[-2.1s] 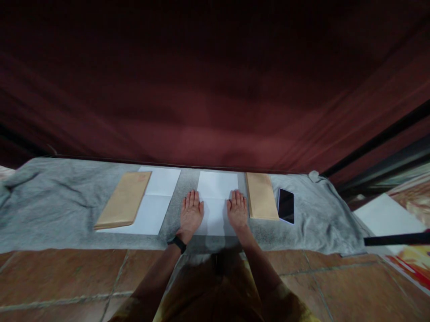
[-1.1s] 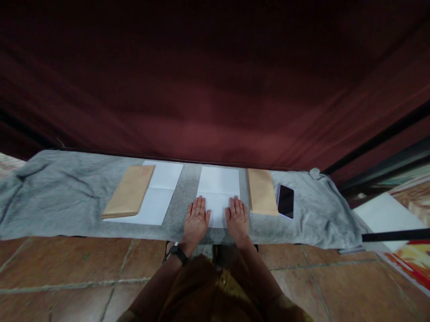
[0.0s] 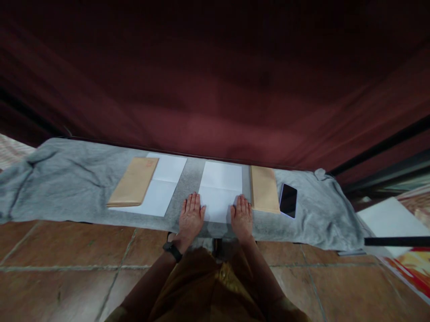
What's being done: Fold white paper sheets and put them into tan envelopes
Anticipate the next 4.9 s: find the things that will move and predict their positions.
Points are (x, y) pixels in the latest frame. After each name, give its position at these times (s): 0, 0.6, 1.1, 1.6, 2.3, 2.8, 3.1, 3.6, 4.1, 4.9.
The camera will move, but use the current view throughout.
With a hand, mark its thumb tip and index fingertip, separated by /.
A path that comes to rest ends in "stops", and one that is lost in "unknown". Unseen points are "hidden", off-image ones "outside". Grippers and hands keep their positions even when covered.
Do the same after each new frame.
left hand: (203, 208)/(199, 195) (213, 217)/(213, 203) (210, 220)/(213, 208) (208, 221)/(214, 210) (204, 223)/(217, 212) (212, 215)/(217, 203) (216, 209)/(217, 197) (210, 205)/(205, 192) (215, 202)/(214, 190) (217, 198)/(218, 185)
right hand: (234, 208)/(239, 196) (234, 214)/(234, 202) (236, 217)/(237, 204) (235, 217)/(238, 204) (231, 220)/(233, 207) (219, 214)/(218, 201) (222, 208)/(224, 196) (231, 205)/(235, 194) (231, 201)/(236, 191) (223, 197)/(225, 187)

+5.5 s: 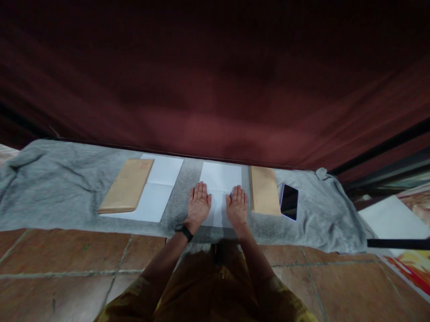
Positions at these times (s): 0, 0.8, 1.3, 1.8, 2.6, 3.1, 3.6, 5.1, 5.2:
left hand: (209, 196)/(205, 184) (218, 190)/(219, 181) (212, 187)/(208, 177) (215, 185)/(213, 175) (215, 180)/(212, 170) (214, 178)/(211, 168) (220, 175)/(221, 167) (206, 190)/(203, 179) (206, 202)/(205, 189)
right hand: (229, 197)/(236, 187) (222, 190)/(224, 181) (228, 187)/(237, 179) (228, 185)/(235, 176) (227, 180)/(234, 173) (229, 177)/(235, 171) (223, 174)/(224, 168) (233, 184)/(241, 178) (232, 191)/(239, 183)

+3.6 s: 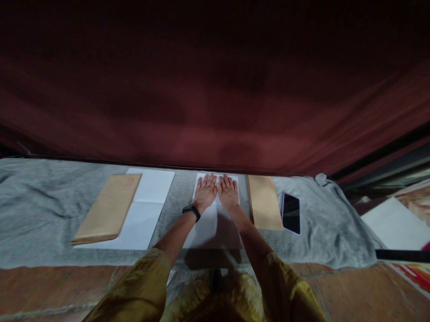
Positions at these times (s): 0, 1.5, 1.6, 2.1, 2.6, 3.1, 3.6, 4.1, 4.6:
white paper sheet: (216, 207) (215, 205) (216, 206) (216, 208) (215, 211) (208, 230) (209, 228) (209, 222) (209, 218)
left hand: (215, 187)/(216, 178) (200, 206)/(198, 194) (201, 220)/(200, 205) (192, 249)/(202, 237) (188, 250)/(199, 240) (180, 270)/(188, 252) (180, 255)/(189, 249) (182, 236)/(184, 234) (184, 229)/(184, 235)
right hand: (219, 186)/(220, 179) (230, 198)/(238, 189) (229, 206)/(236, 195) (232, 244)/(233, 228) (235, 253)/(233, 236) (240, 260)/(231, 255) (235, 256)/(225, 249) (234, 234)/(231, 231) (233, 228)/(232, 229)

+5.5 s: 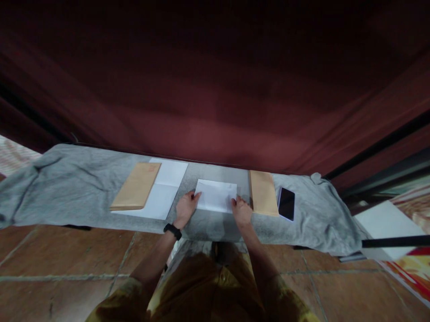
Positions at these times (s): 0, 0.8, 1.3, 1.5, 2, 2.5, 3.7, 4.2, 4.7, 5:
left hand: (199, 193)/(196, 199) (197, 195)/(197, 197) (198, 195)/(197, 196) (198, 195)/(197, 196) (199, 195)/(197, 196) (198, 195)/(197, 195) (215, 215)/(216, 203) (210, 218)/(215, 205) (212, 217)/(212, 204) (209, 218)/(206, 203)
right hand: (234, 201)/(236, 202) (234, 197)/(237, 198) (235, 196)/(238, 196) (234, 195)/(239, 195) (231, 196)/(232, 189) (218, 202)/(220, 193) (218, 202)/(221, 193) (213, 208)/(214, 198) (217, 217)/(222, 204) (220, 218)/(226, 204)

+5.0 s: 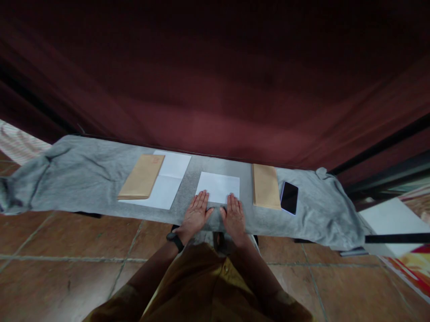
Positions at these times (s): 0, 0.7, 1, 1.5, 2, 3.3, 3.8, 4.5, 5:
left hand: (211, 209)/(209, 194) (207, 206)/(203, 191) (218, 202)/(217, 190) (214, 203)/(218, 192) (214, 202)/(213, 190) (219, 196)/(217, 185) (216, 195)/(217, 185) (215, 194)/(214, 184) (209, 193)/(205, 182)
right hand: (222, 209)/(228, 196) (227, 211)/(235, 199) (228, 211)/(235, 199) (216, 199)/(218, 190) (220, 200)/(223, 190) (230, 201)/(234, 190) (220, 192)/(223, 184) (221, 192)/(223, 183) (227, 193)/(231, 184)

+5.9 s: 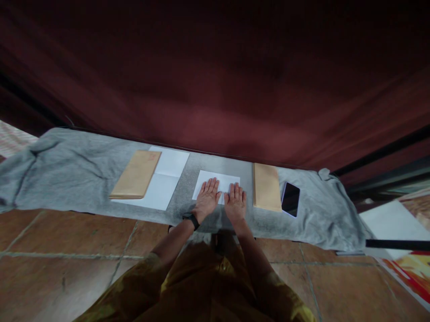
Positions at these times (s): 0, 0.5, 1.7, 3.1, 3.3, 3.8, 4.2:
left hand: (220, 193)/(219, 182) (216, 194)/(218, 183) (219, 195)/(216, 183) (218, 187)/(217, 176) (214, 185)/(212, 175) stops
right hand: (227, 195)/(233, 185) (219, 190)/(220, 182) (229, 194)/(236, 184) (223, 189)/(225, 180) (226, 188)/(230, 179) (227, 186)/(231, 177) (218, 186)/(221, 178)

